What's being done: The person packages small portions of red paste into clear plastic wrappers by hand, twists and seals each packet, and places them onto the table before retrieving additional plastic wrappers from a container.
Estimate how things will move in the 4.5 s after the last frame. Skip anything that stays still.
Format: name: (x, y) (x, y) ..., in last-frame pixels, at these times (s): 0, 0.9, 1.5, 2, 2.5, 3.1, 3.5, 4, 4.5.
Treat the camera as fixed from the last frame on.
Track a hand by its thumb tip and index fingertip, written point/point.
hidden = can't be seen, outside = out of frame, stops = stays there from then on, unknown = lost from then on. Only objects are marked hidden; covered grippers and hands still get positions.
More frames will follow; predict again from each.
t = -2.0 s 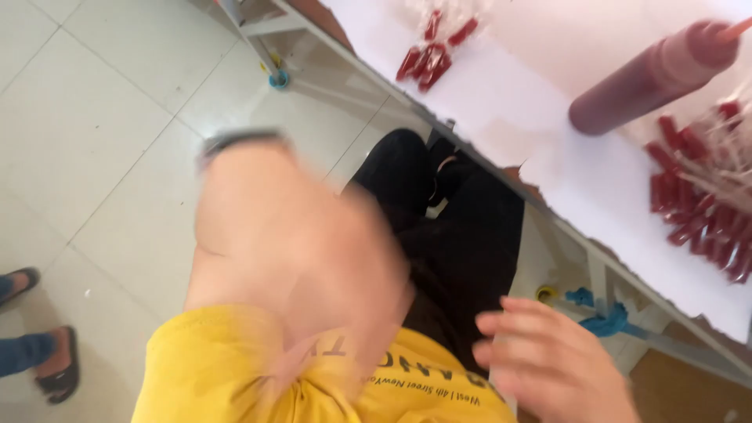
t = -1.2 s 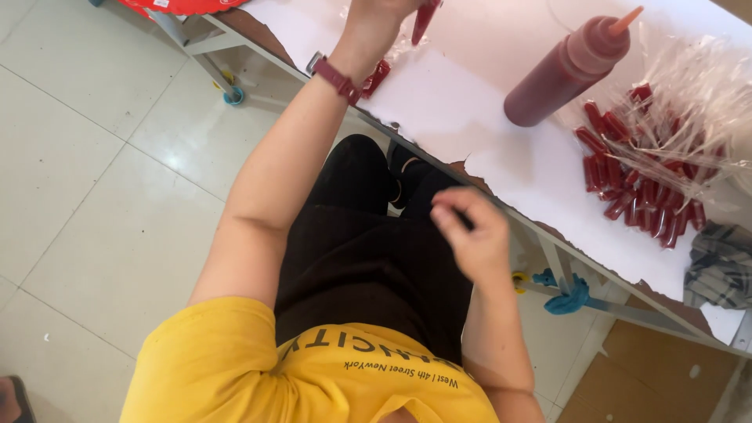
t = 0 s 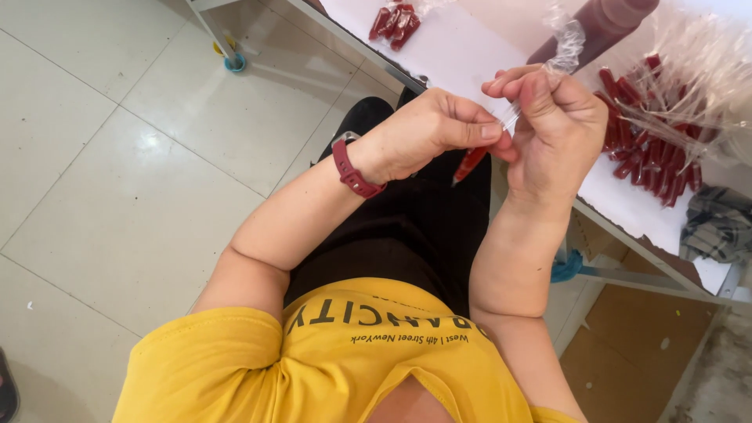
red paste packet in clear wrapper: (474, 159) (424, 135) (428, 160) (443, 128) (446, 197) (422, 157) (417, 173) (413, 126) (434, 147)
left hand: (495, 131)/(505, 145) (404, 114)/(416, 117) (426, 147)/(428, 150) (413, 162)/(411, 158) (438, 172)/(446, 172) (410, 157)/(417, 153) (401, 171)/(405, 172) (405, 123)/(427, 124) (423, 149)/(430, 156)
right hand: (538, 77)/(516, 89) (420, 150)/(413, 130) (448, 155)/(420, 155) (427, 166)/(424, 148) (437, 158)/(435, 158) (510, 161)/(516, 152) (532, 175)/(533, 171) (396, 137)/(415, 122) (437, 154)/(442, 153)

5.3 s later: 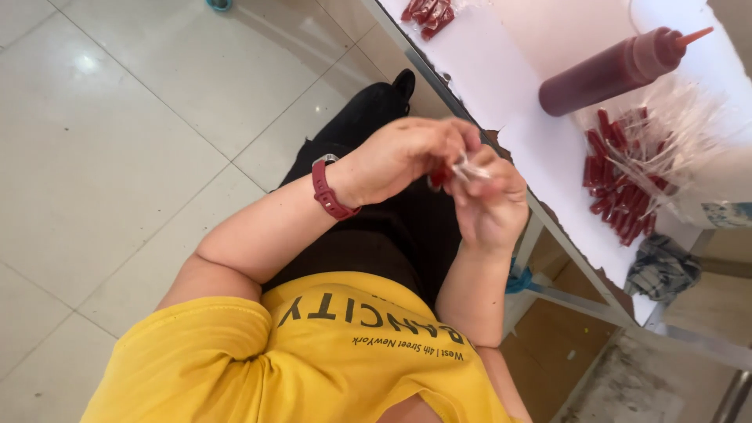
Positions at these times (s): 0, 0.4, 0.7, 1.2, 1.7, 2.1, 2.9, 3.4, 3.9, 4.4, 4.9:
red paste packet in clear wrapper: (447, 173) (446, 170) (476, 191) (471, 185) (466, 162) (442, 169) (464, 153) (457, 155) (439, 185) (473, 199) (485, 169)
left hand: (457, 152)/(451, 169) (464, 153)/(438, 157) (471, 197)/(456, 184) (460, 187)/(478, 168) (445, 126)/(450, 117) (447, 141)/(453, 135) (456, 146)/(469, 117) (456, 147)/(457, 137) (461, 163)/(473, 160) (472, 199)/(474, 200) (470, 172)/(481, 160)
right hand: (498, 186)/(475, 190) (528, 180)/(516, 180) (556, 172)/(540, 177) (590, 161)/(571, 161) (445, 163)/(434, 159) (471, 165)/(483, 149) (462, 166)/(466, 161) (465, 154)/(461, 159) (514, 172)/(508, 167) (555, 178)/(547, 175) (609, 153)/(599, 155)

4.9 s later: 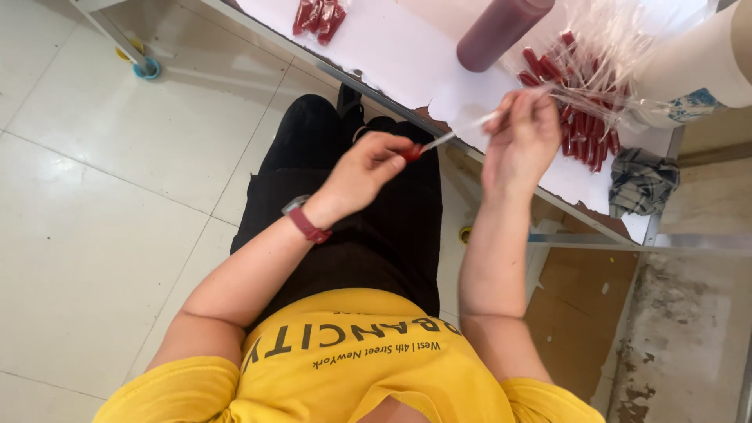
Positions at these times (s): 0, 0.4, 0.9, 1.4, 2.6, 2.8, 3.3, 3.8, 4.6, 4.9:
red paste packet in clear wrapper: (417, 150) (584, 117) hidden hidden hidden hidden hidden hidden hidden hidden
red paste packet in clear wrapper: hidden hidden hidden hidden (430, 153) (421, 167) (439, 192) (416, 152) (436, 182) (437, 183)
left hand: (403, 158)/(410, 142) (354, 135)/(357, 117) (310, 82)/(303, 64) unknown
right hand: (531, 93)/(523, 98) (635, 83)/(632, 78) (647, 128)/(672, 130) (528, 133)/(558, 121) (492, 68)/(470, 77) (476, 80)/(456, 84) (533, 86)/(509, 102) (517, 77)/(492, 74) (521, 75)/(505, 99) (535, 49)/(507, 69)

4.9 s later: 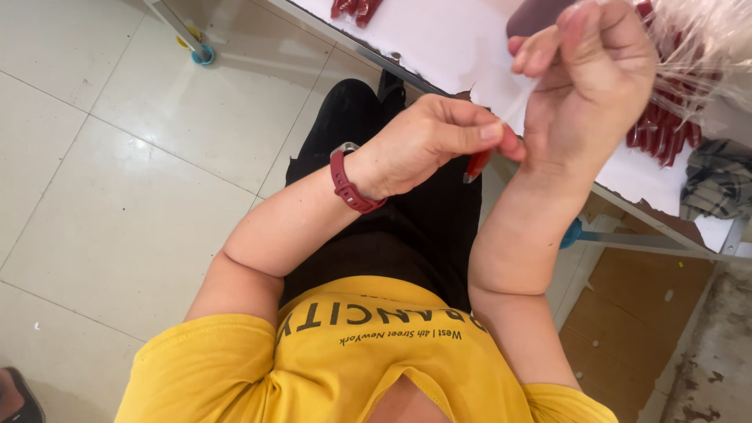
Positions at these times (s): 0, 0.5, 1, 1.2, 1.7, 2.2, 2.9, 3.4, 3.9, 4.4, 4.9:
red paste packet in clear wrapper: (481, 159) (419, 112) (411, 124) (396, 142) (430, 178) (423, 133) (445, 212) (455, 159) (443, 157) (457, 134) (438, 141)
left hand: (490, 124)/(508, 139) (401, 92)/(418, 109) (404, 104)/(403, 103) (405, 138)/(398, 135) (426, 177)/(422, 171) (422, 159)/(424, 154) (449, 194)/(450, 191) (429, 155)/(438, 153) (439, 130)/(453, 128) (441, 131)/(456, 132) (433, 152)/(432, 145)
right hand: (598, 12)/(565, 37) (472, 99)/(413, 118) (431, 142)/(423, 122) (426, 143)/(405, 137) (461, 165)/(413, 171) (431, 192)/(442, 178) (448, 146)/(456, 146) (553, 158)/(562, 149) (438, 184)/(481, 165) (441, 145)/(447, 145) (443, 156)/(442, 146)

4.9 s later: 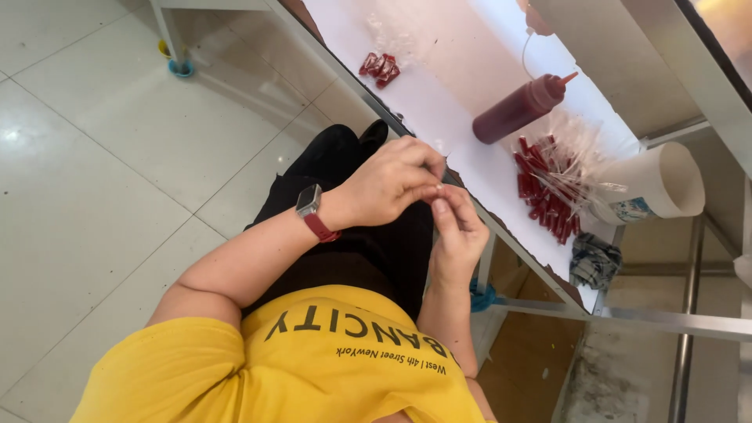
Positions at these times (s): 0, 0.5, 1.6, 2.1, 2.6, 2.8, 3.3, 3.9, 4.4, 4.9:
red paste packet in clear wrapper: (438, 188) (438, 211) (448, 247) (448, 184) (420, 192) (425, 190) (404, 190) (422, 190) (439, 209) (448, 222)
left hand: (436, 195)/(435, 189) (442, 193)/(443, 197) (451, 253)/(457, 238) (426, 163)/(427, 158) (423, 171)/(427, 165) (424, 166)/(427, 159) (422, 175)/(432, 167) (425, 177)/(427, 178) (438, 205)/(439, 203) (446, 222)/(448, 217)
right hand: (437, 202)/(438, 193) (440, 226)/(435, 228) (562, 244)/(549, 242) (412, 199)/(399, 195) (444, 183)/(455, 174) (417, 177)/(435, 178) (423, 189)/(428, 184) (438, 188)/(433, 186) (477, 205)/(473, 201) (530, 200)/(524, 198)

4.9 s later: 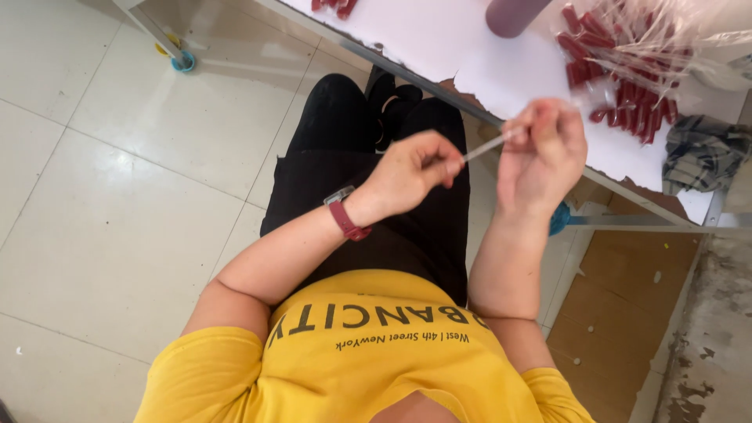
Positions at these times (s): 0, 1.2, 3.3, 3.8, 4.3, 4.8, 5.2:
red paste packet in clear wrapper: hidden hidden hidden hidden hidden (428, 113) (419, 131)
left hand: (456, 162)/(459, 155) (381, 120)/(385, 100) (293, 56)/(284, 40) unknown
right hand: (558, 103)/(550, 103) (646, 54)/(632, 73) (689, 27)/(696, 13) (532, 124)/(537, 111) (457, 101)/(460, 87) (470, 16)/(452, 14) (473, 43)/(468, 54)

